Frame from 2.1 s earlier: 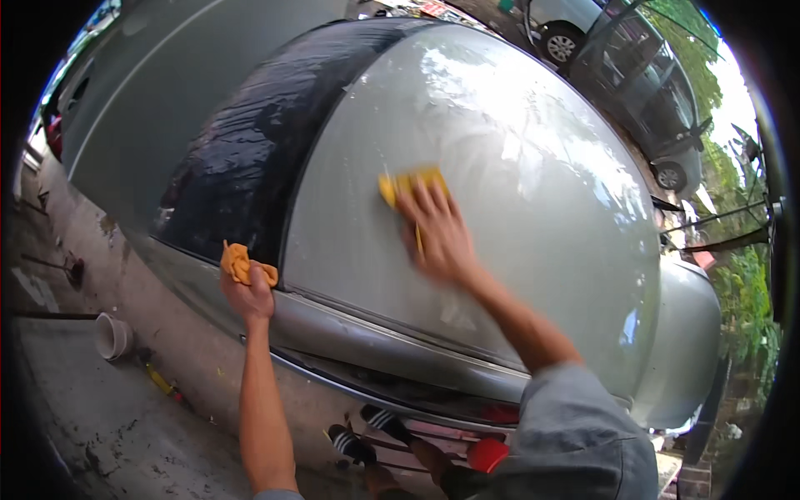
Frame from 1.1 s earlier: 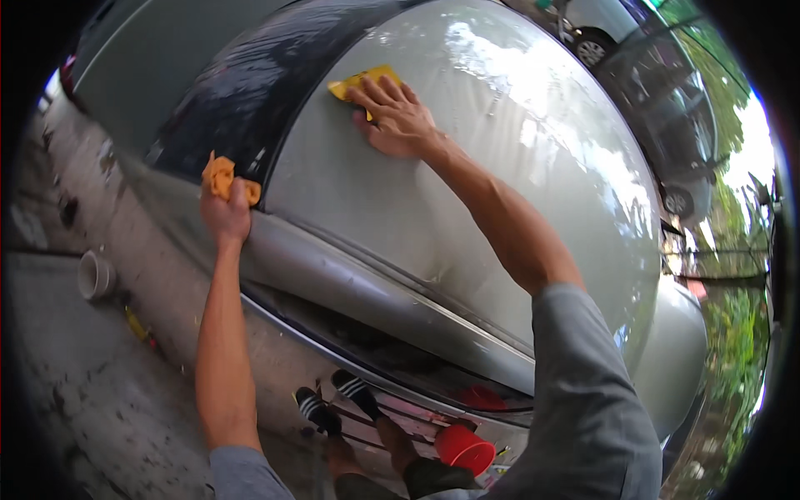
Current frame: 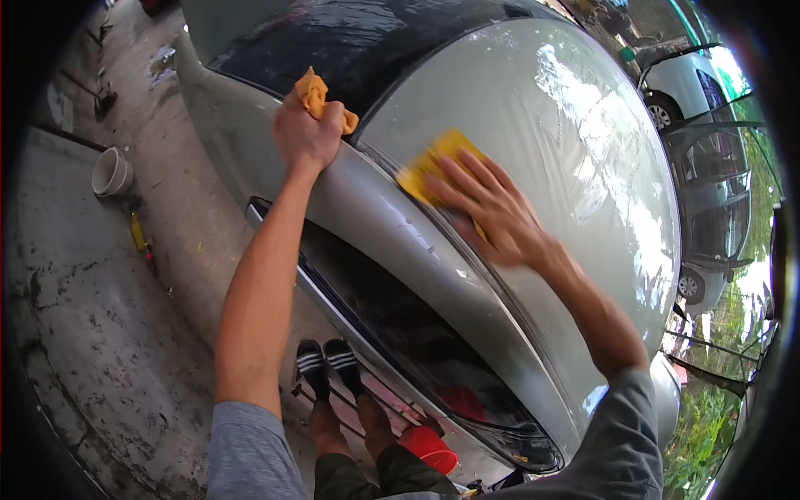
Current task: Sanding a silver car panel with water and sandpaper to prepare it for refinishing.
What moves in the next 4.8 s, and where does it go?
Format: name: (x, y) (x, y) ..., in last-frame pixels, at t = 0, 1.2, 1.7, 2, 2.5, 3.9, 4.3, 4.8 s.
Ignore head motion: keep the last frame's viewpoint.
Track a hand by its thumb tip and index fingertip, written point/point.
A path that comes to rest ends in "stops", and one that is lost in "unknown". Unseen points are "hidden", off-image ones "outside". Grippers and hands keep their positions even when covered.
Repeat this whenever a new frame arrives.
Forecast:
yellow sandpaper sheet: (442, 170) (442, 83) (460, 120) (455, 178) (399, 144) (404, 119) (465, 117) (539, 199)
orange cloth: (319, 99) (310, 116) (319, 113) (319, 112) (328, 107) (325, 109) (321, 112) (359, 89)
left hand: (336, 101)/(318, 92) (326, 115)/(310, 109) (332, 112)/(315, 103) (332, 112)/(314, 104) (340, 111)/(320, 101) (330, 111)/(314, 102) (325, 111)/(312, 105) (364, 97)/(372, 74)
right hand: (456, 213)/(429, 178) (434, 104)/(441, 75) (463, 158)/(456, 121) (455, 204)/(436, 165) (409, 169)/(379, 136) (416, 178)/(393, 140) (455, 180)/(446, 141) (526, 226)/(537, 190)

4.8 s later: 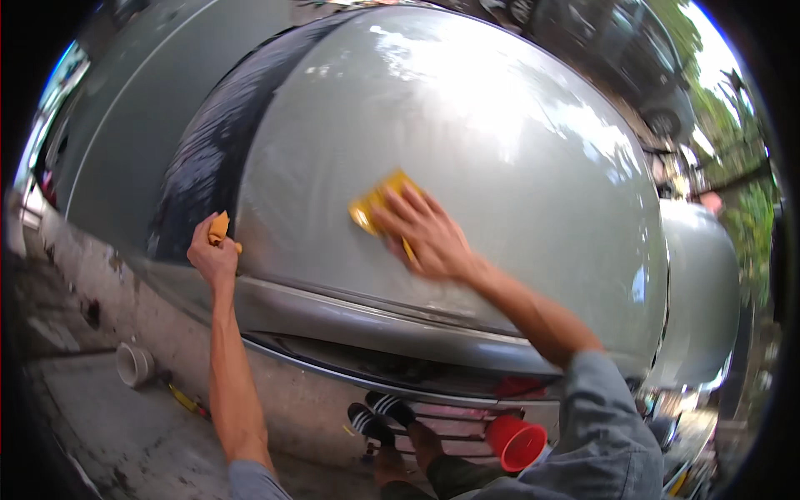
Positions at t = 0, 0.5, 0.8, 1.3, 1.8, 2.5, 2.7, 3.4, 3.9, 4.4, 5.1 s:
yellow sandpaper sheet: (386, 204) (432, 204) (490, 212) (482, 192) (477, 236) (486, 289) (353, 251) (292, 124) (296, 181) (286, 203) (308, 111)
orange cloth: (221, 230) (495, 179) (376, 210) (394, 213) (483, 200) (257, 247) (263, 241) (252, 252) (250, 265) (249, 270) (249, 277)
left hand: (227, 233)/(222, 214) (492, 188)/(487, 185) (396, 218)/(389, 190) (406, 214)/(417, 194) (468, 215)/(468, 202) (263, 243)/(251, 239) (256, 243)/(251, 239) (245, 253)/(243, 247) (249, 259)/(243, 253) (247, 266)/(241, 257) (247, 272)/(241, 261)
right hand: (392, 232)/(380, 198) (452, 215)/(453, 189) (477, 250)/(484, 214) (479, 220)/(473, 187) (478, 261)/(461, 239) (499, 314)/(466, 301) (402, 287)/(366, 274) (278, 170)/(276, 142) (264, 194)/(269, 159) (255, 221)/(258, 186) (277, 121)/(293, 97)

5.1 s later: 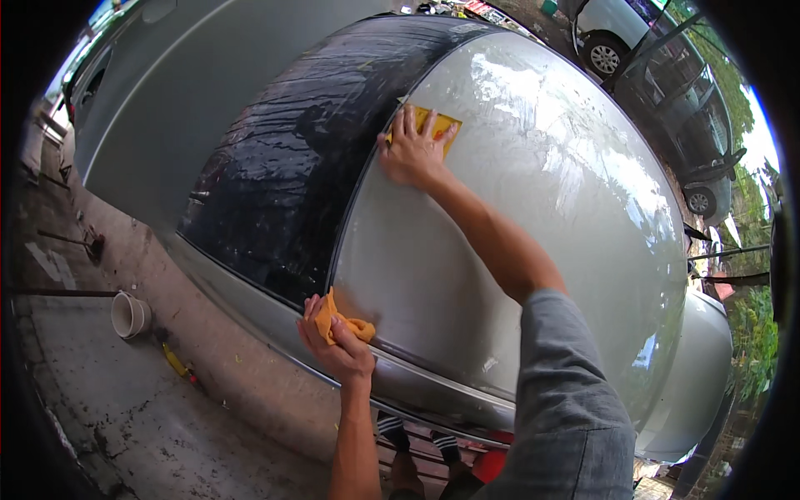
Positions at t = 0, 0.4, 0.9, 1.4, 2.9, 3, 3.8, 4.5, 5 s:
yellow sandpaper sheet: (426, 127) (434, 111) (420, 160) (415, 262) (510, 313) (536, 264) (618, 368) (613, 238) (622, 197)
orange cloth: (338, 321) (339, 320) (347, 312) (330, 318) (309, 312) (320, 307) (350, 312) (328, 301) (334, 304)
left hand: (339, 317)/(327, 298) (338, 319)/(328, 301) (341, 309)/(331, 291) (329, 312)/(321, 294) (327, 299)/(301, 291) (338, 296)/(308, 289) (367, 309)/(341, 293) (341, 299)/(325, 280) (347, 297)/(319, 281)
right hand: (389, 128)/(410, 103) (392, 125)/(409, 100) (369, 189)/(385, 154) (389, 260)/(393, 220) (497, 302)/(507, 264) (519, 276)/(526, 241) (590, 384)/(599, 353) (600, 261)/(605, 235) (606, 219)/(611, 198)

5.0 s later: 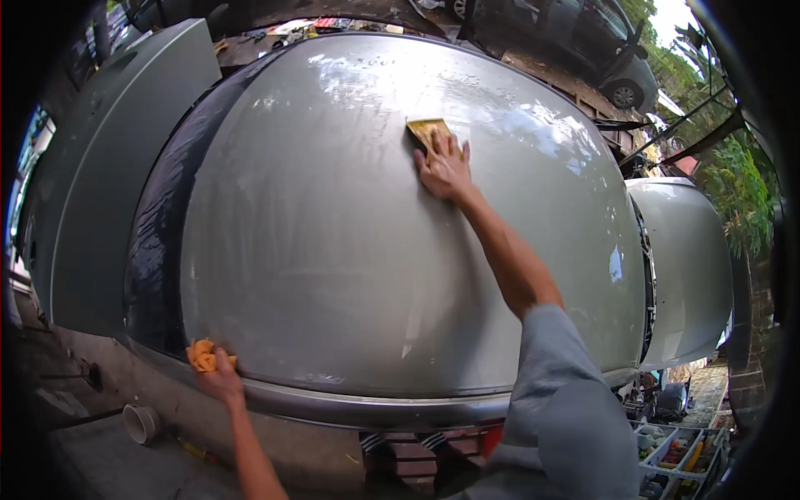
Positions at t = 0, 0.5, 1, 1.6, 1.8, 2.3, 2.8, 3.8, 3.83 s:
yellow sandpaper sheet: (429, 131) (365, 90) (286, 90) (245, 106) (250, 126) (274, 83) (249, 111) (293, 145) (284, 171)
orange cloth: (208, 356) (224, 374) (224, 378) (228, 380) (227, 383) (220, 379) (228, 387) (217, 395) (214, 398)
left hand: (212, 348)/(192, 342) (232, 370)/(208, 363) (244, 362)/(219, 354) (238, 372)/(214, 369) (238, 375)/(214, 372) (233, 377)/(217, 375) (237, 378)/(214, 376) (230, 386)/(204, 377) (227, 390)/(201, 380)
right hand: (418, 165)/(419, 139) (358, 120)/(356, 101) (303, 111)/(302, 95) (235, 126)/(234, 111) (229, 144)/(235, 121) (249, 95)/(259, 81) (223, 137)/(231, 118) (283, 138)/(285, 117) (278, 165)/(275, 139)

